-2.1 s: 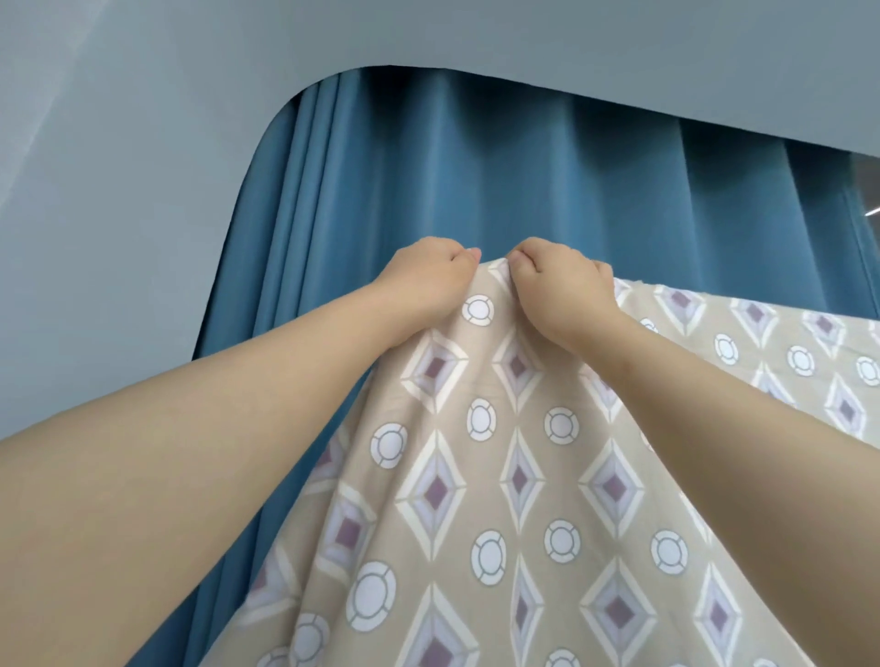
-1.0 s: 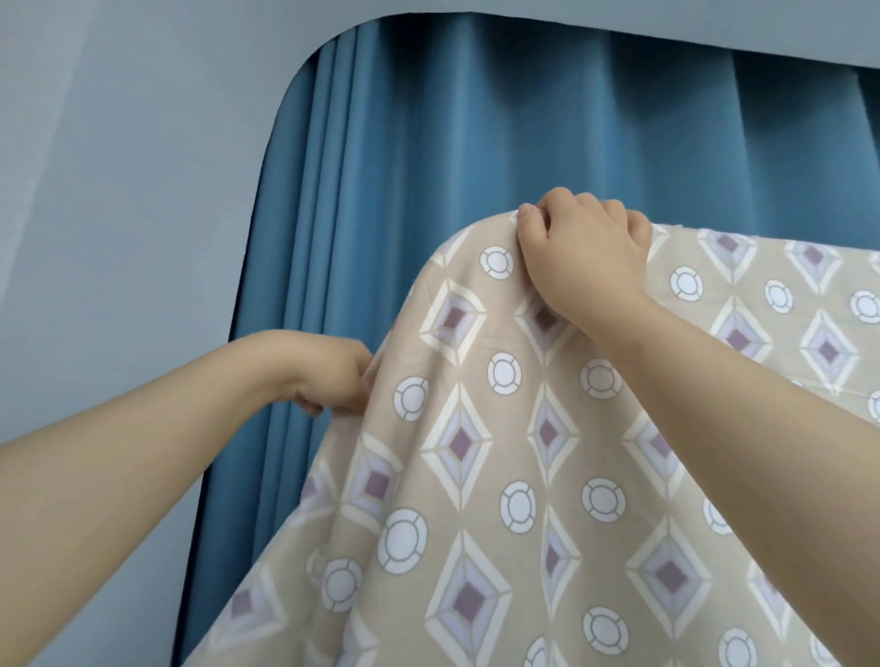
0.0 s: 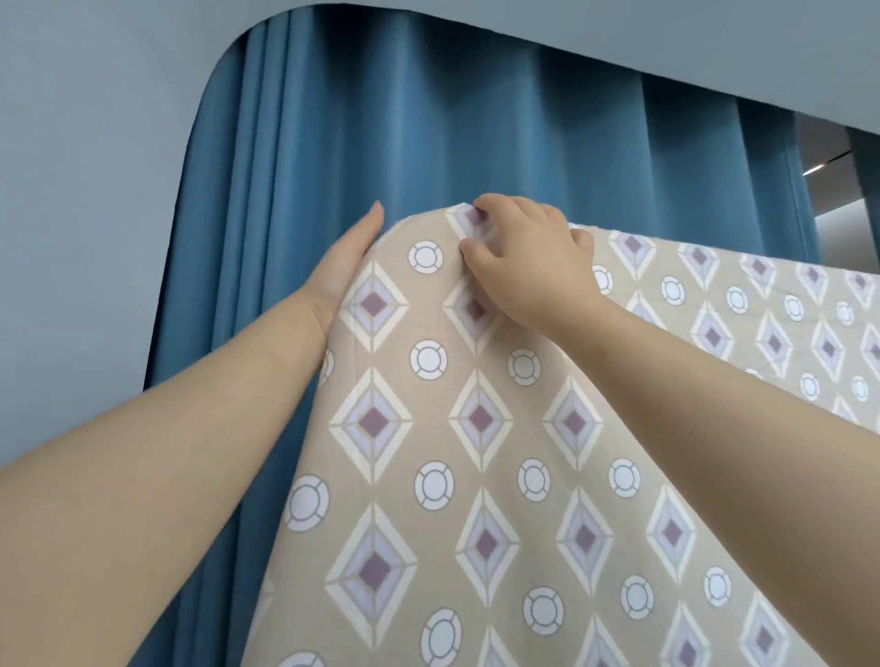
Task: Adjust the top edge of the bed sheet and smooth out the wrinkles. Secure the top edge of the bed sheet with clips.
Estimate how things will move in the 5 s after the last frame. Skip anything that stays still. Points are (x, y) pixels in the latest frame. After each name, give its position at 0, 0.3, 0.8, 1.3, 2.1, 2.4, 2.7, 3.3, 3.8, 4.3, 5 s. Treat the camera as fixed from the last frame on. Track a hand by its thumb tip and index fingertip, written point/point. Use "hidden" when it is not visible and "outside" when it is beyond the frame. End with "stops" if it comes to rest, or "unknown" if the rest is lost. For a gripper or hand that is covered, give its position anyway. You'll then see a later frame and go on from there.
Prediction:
beige diamond-patterned bed sheet: (550, 461) (549, 445) (553, 455) outside stops
left hand: (404, 211)/(454, 255) (465, 199)/(460, 239) (466, 181)/(462, 208) (607, 354)/(604, 340) outside outside outside outside outside outside outside
right hand: (474, 228)/(470, 200) (522, 203)/(505, 220) (565, 194)/(558, 234) (643, 328)/(624, 301) outside outside outside outside outside outside outside

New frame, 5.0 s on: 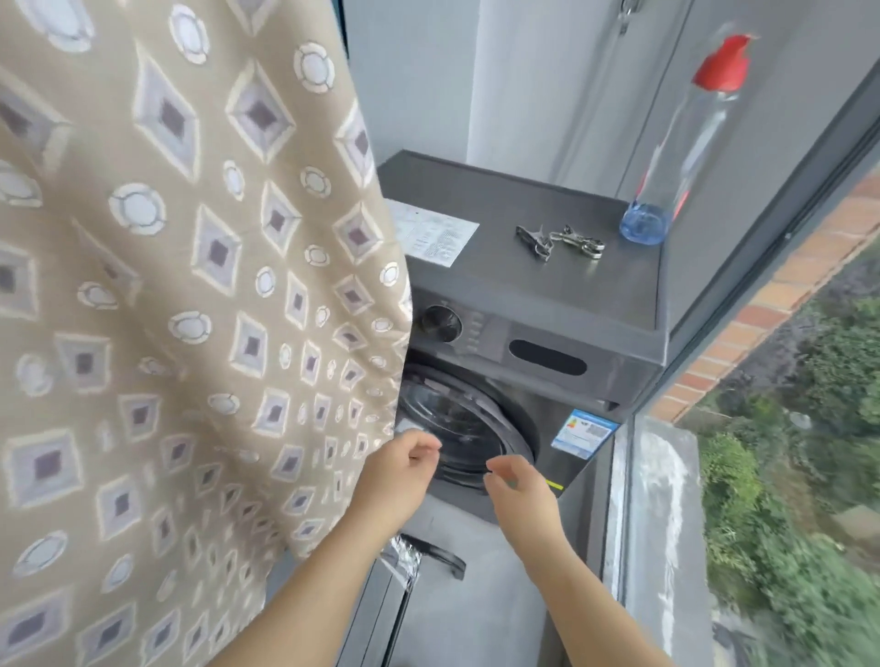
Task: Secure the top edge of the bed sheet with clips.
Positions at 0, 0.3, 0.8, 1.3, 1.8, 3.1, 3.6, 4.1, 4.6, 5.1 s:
metal clothes clip: (535, 243) (535, 243) (535, 243) (534, 244) (518, 234) outside hidden hidden hidden hidden
metal clothes clip: (579, 243) (579, 243) (579, 243) (571, 246) (543, 237) outside hidden hidden hidden hidden
left hand: (433, 448)/(447, 442) (510, 349)/(523, 345) (535, 270)/(536, 251) (543, 268)/(541, 259) (505, 252)/(530, 248) outside unknown
right hand: (495, 471)/(485, 453) (572, 353)/(558, 342) (602, 268)/(600, 255) (578, 253)/(578, 243) (554, 247)/(558, 250) outside unknown

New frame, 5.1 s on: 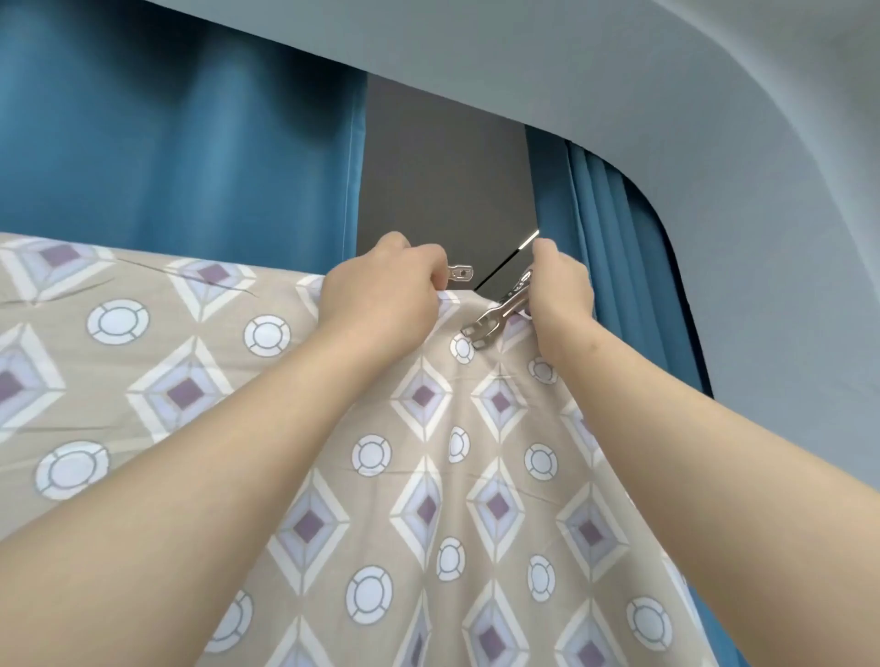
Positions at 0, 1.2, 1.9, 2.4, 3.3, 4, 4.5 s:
beige diamond-patterned bed sheet: (371, 461) outside outside outside outside hidden hidden
metal clothes clip: (457, 274) outside hidden hidden hidden hidden hidden
left hand: (411, 262)/(441, 273) outside unknown
right hand: (540, 248)/(529, 274) outside unknown

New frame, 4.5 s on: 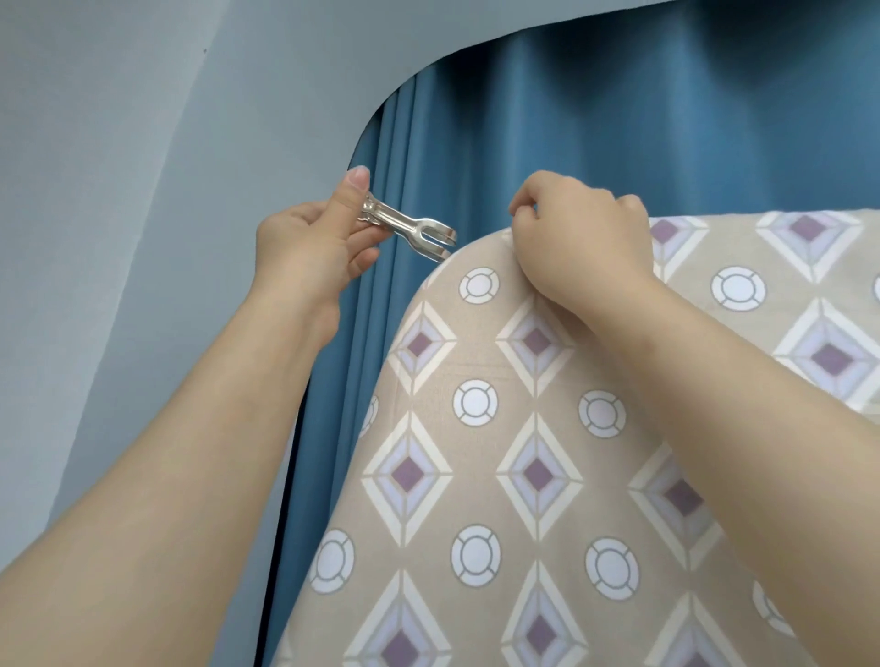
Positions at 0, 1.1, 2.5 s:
beige diamond-patterned bed sheet: (564, 454) (616, 463) outside
metal clothes clip: (408, 228) (461, 245) hidden
left hand: (358, 163)/(366, 200) (456, 188)/(449, 218) outside
right hand: (545, 201)/(516, 204) (549, 216)/(520, 205) outside

